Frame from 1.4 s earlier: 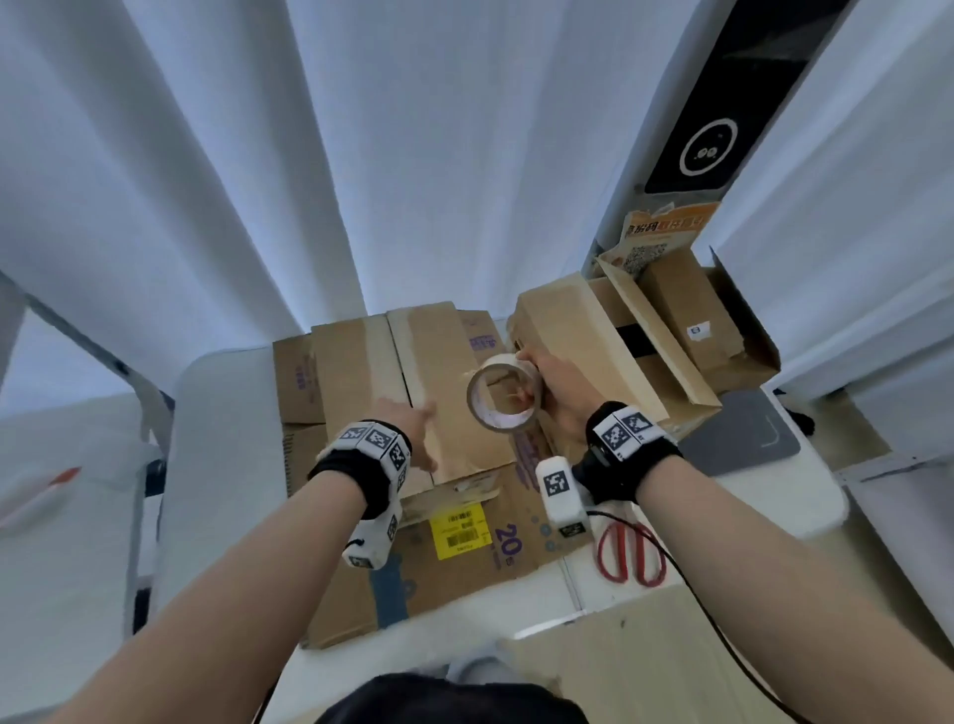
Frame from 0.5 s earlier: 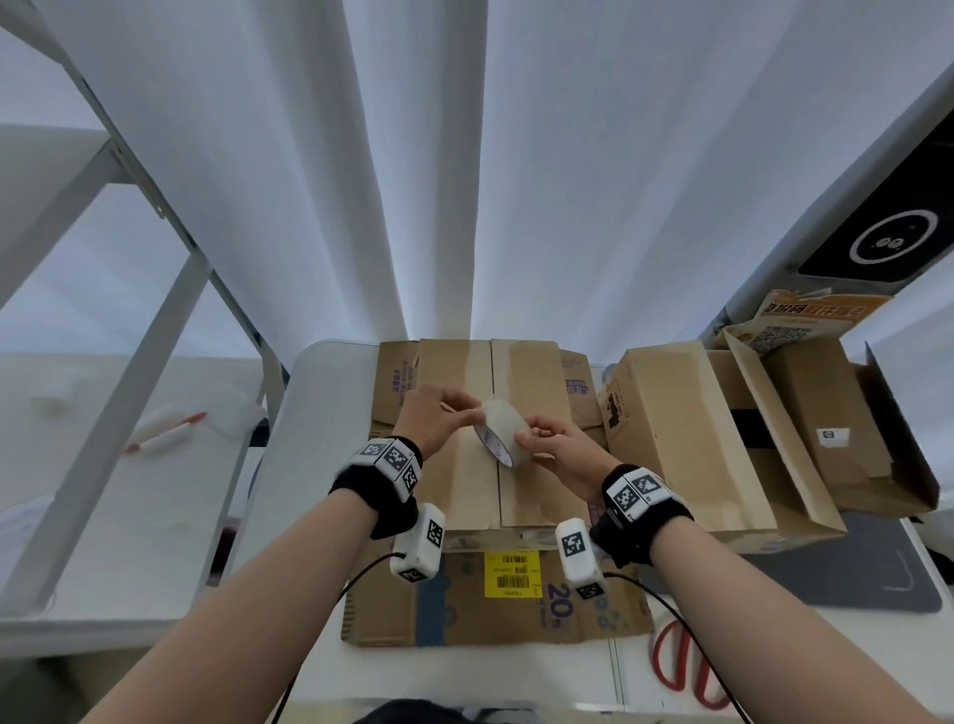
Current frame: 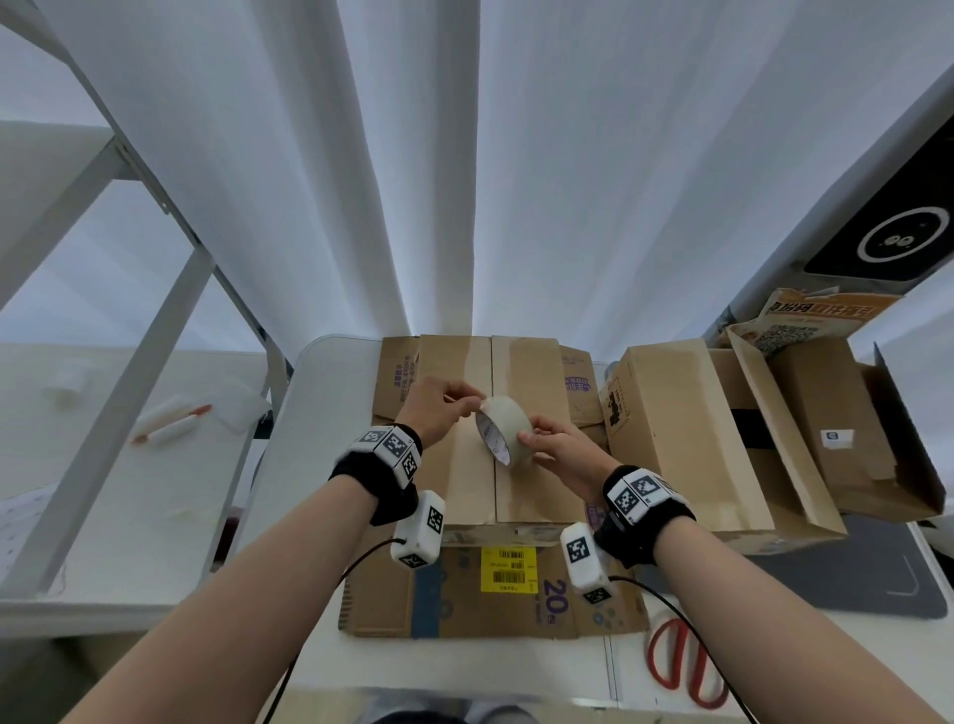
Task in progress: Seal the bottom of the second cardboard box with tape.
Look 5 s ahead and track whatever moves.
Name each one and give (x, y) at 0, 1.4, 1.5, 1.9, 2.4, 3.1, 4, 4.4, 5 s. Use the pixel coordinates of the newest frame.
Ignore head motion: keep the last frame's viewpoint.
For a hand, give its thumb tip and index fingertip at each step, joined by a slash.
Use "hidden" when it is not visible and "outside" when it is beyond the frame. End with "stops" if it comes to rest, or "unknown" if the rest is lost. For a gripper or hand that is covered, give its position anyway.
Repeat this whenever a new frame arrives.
roll of clear packing tape: (502, 430) (492, 446) (491, 446) (489, 445) (494, 409) (492, 367) (497, 351) stops
left hand: (481, 401)/(484, 399) (463, 431)/(462, 437) (463, 428)/(464, 437) (452, 384)/(451, 389) (485, 348)/(481, 342) (490, 329)/(488, 327) (491, 329)/(491, 328) (490, 336)/(486, 337) (496, 331)/(489, 333)
right hand: (517, 435)/(508, 434) (509, 439)/(501, 445) (508, 439)/(499, 445) (502, 439)/(493, 450) (496, 441)/(492, 422) (493, 397)/(487, 393) (500, 372)/(492, 364) stops

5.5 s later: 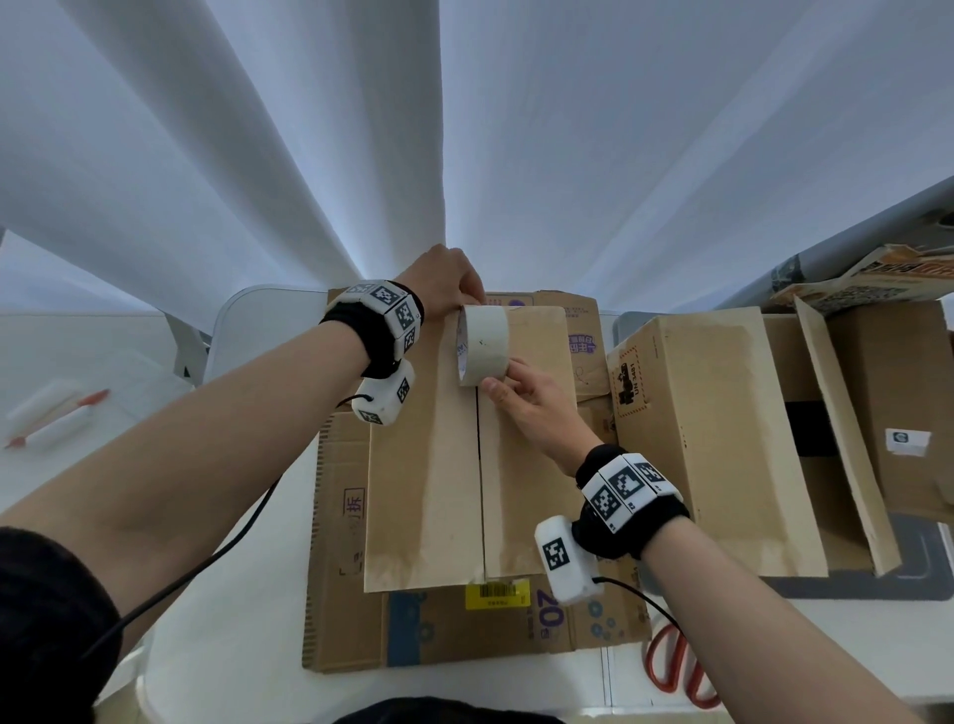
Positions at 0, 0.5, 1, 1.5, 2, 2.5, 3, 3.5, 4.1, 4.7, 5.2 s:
roll of clear packing tape: (483, 345) (483, 343) (484, 385) (485, 377) (482, 381) (484, 409) (486, 404) (487, 403) (487, 422) stops
left hand: (479, 304)/(481, 303) (477, 302)/(471, 297) (480, 308)/(472, 302) (472, 332)/(471, 304) (481, 338)/(467, 309) (479, 355)/(468, 305) (476, 362)/(471, 299) (471, 360)/(466, 299) (477, 360)/(466, 301) (471, 361)/(496, 319) (476, 366)/(496, 318)
right hand: (486, 378)/(472, 366) (489, 376)/(475, 362) (498, 405)/(480, 406) (486, 421)/(480, 401) (484, 423)/(476, 403) (471, 455)/(470, 434) (480, 451)/(475, 431) (481, 448)/(475, 429) (487, 466)/(484, 439) stops

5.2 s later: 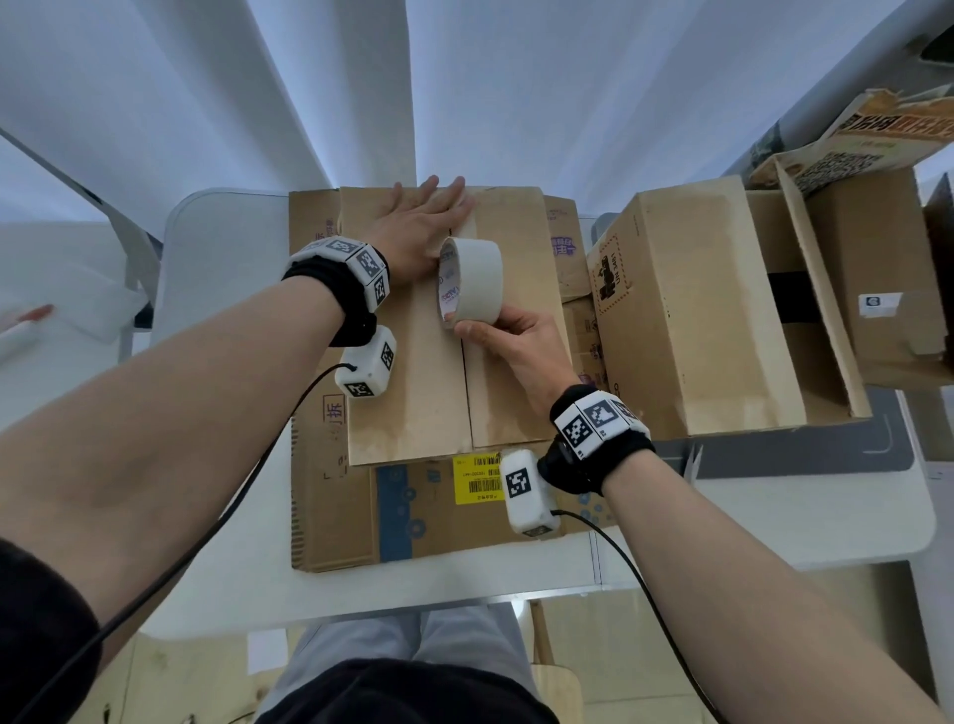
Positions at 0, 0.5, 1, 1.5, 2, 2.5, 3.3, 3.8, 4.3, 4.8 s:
roll of clear packing tape: (470, 282) (467, 295) (474, 292) (467, 298) (470, 302) (470, 298) (472, 318) stops
left hand: (453, 245)/(472, 194) (457, 265)/(469, 194) (451, 259)/(455, 217) (445, 259)/(458, 217) (442, 273)/(453, 216) (447, 277)/(457, 238) (447, 278)/(457, 234) (461, 266)/(457, 234) (456, 292)/(454, 235) (457, 296)/(466, 230)
right hand: (464, 331)/(464, 310) (462, 332)/(458, 319) (467, 331)/(454, 322) (465, 330)/(450, 331) (463, 353)/(453, 334) (463, 350)/(459, 330) (470, 360)/(465, 337) (466, 368)/(460, 342) (475, 364)/(466, 342) (473, 368)/(469, 337)

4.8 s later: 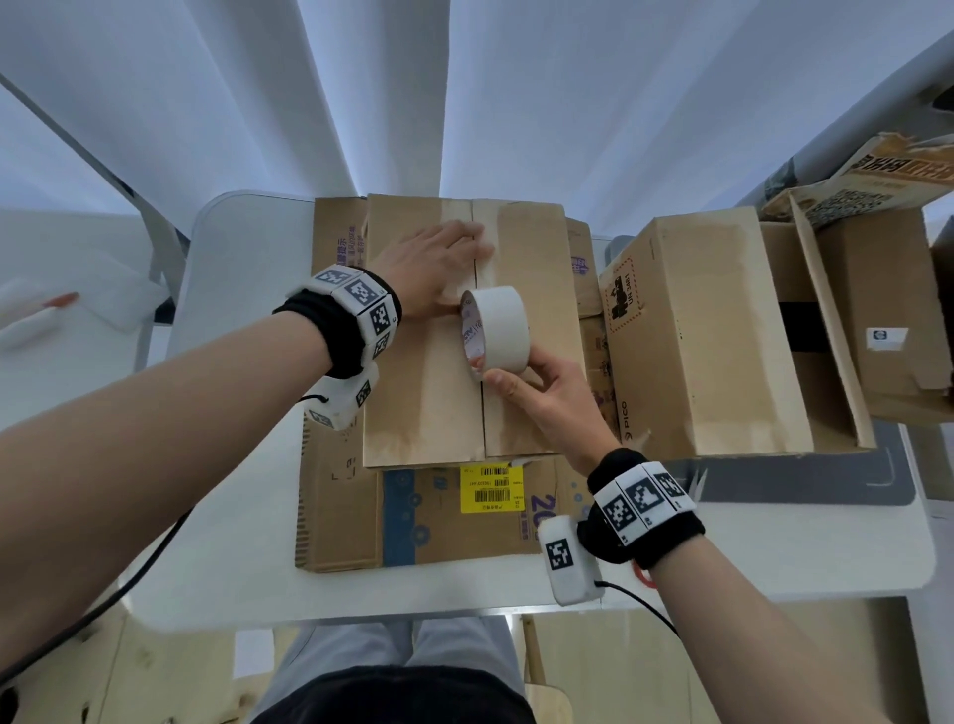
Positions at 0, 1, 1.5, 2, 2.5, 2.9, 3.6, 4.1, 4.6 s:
roll of clear packing tape: (493, 331) (492, 333) (487, 331) (503, 383) (501, 394) (501, 393) (501, 391) (502, 394) (506, 437)
left hand: (476, 307)/(488, 244) (474, 305)/(489, 241) (468, 312)/(488, 244) (491, 295)/(490, 244) (487, 297)/(489, 243) (490, 322)/(489, 245) (456, 361)/(488, 334) (455, 470)/(489, 334) (448, 480)/(491, 335)
right hand: (491, 377)/(488, 347) (492, 375)/(486, 358) (482, 371)/(479, 356) (499, 415)/(489, 402) (498, 419)/(488, 410) (498, 421)/(486, 426) (498, 421)/(475, 428) (506, 433)/(486, 427) (514, 462)/(493, 465)

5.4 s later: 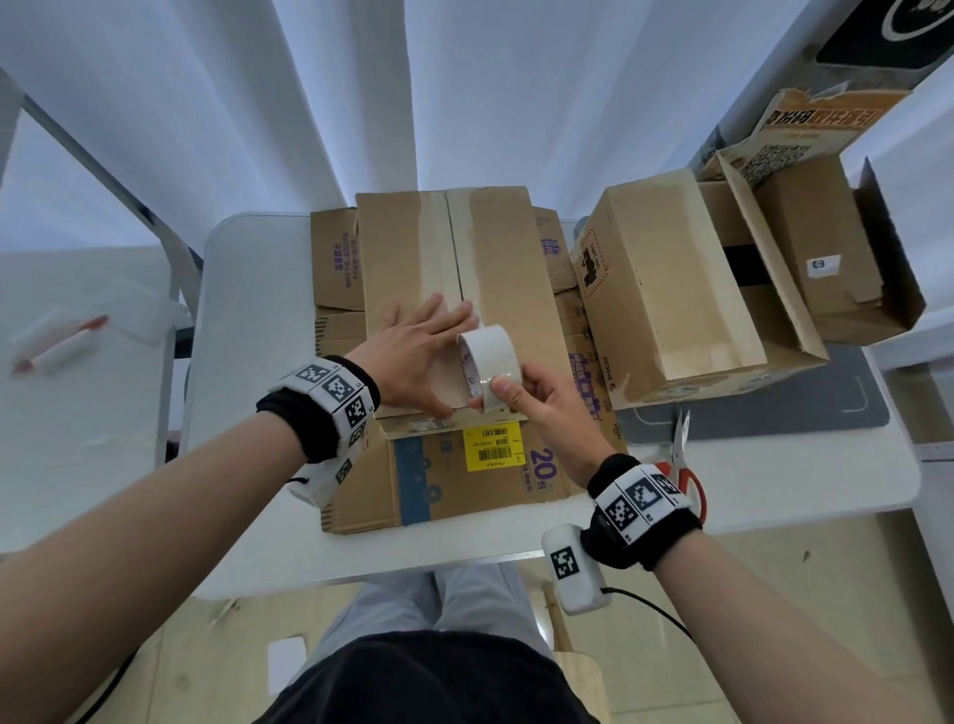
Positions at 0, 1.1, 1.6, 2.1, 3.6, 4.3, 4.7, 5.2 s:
roll of clear packing tape: (490, 367) (503, 396) (506, 375) (503, 390) (500, 418) stops
red-handled scissors: (677, 467) (677, 467) (677, 467) (677, 467) (677, 467) (676, 464) (665, 468) (657, 471)
left hand: (454, 419)/(476, 311) (472, 399)/(492, 317) (476, 375)/(501, 302) (479, 372)/(502, 315) (497, 383)/(501, 314) (520, 384)/(499, 320) (522, 385)/(498, 322) (514, 382)/(498, 322)
right hand: (498, 380)/(485, 371) (502, 383)/(487, 369) (504, 352)/(486, 363) (498, 367)/(484, 380) (495, 397)/(484, 391) (657, 468)/(664, 474) (662, 483)/(693, 493) (643, 480)/(680, 496)

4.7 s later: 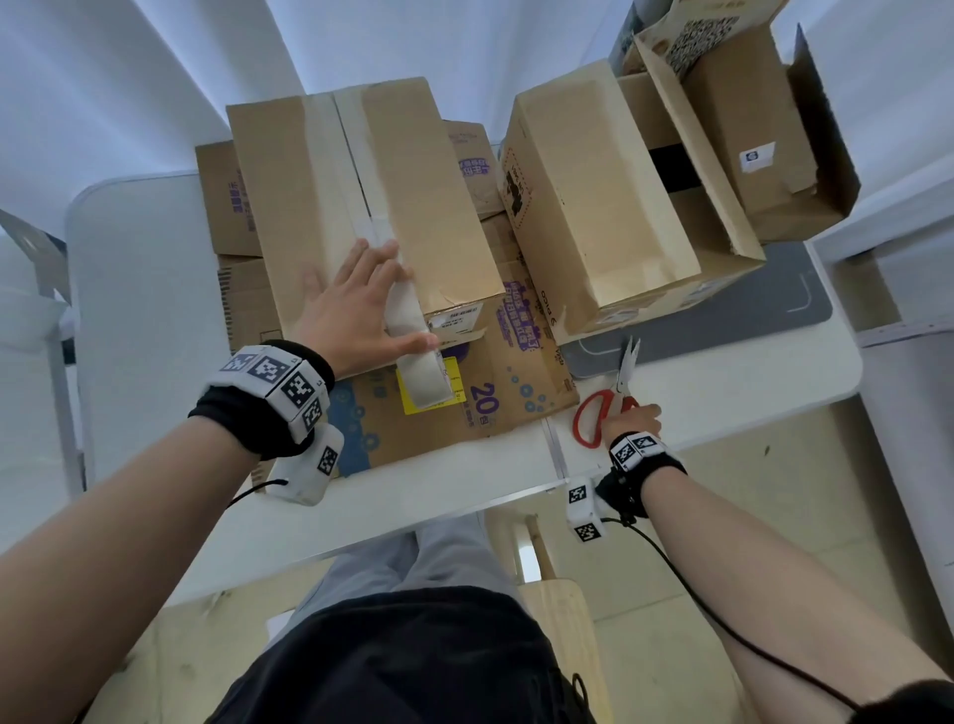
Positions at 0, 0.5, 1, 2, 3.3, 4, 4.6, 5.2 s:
roll of clear packing tape: (426, 378) (426, 378) (426, 378) (422, 373) (418, 372) (405, 379) stops
red-handled scissors: (617, 396) (610, 401) (610, 406) (511, 356) (489, 316) (464, 315) stops
left hand: (440, 336)/(408, 269) (431, 334)/(407, 269) (423, 325)/(397, 280) (405, 332)/(376, 378) (413, 344)/(413, 362) (398, 349)/(398, 367) (403, 353)/(397, 376) (405, 353)/(404, 367)
right hand: (613, 412)/(646, 416) (595, 412)/(633, 421) (595, 408)/(646, 425) (496, 385)/(522, 365) (470, 328)/(489, 330) (450, 333)/(468, 338) (457, 326)/(469, 331) (453, 329)/(480, 336)

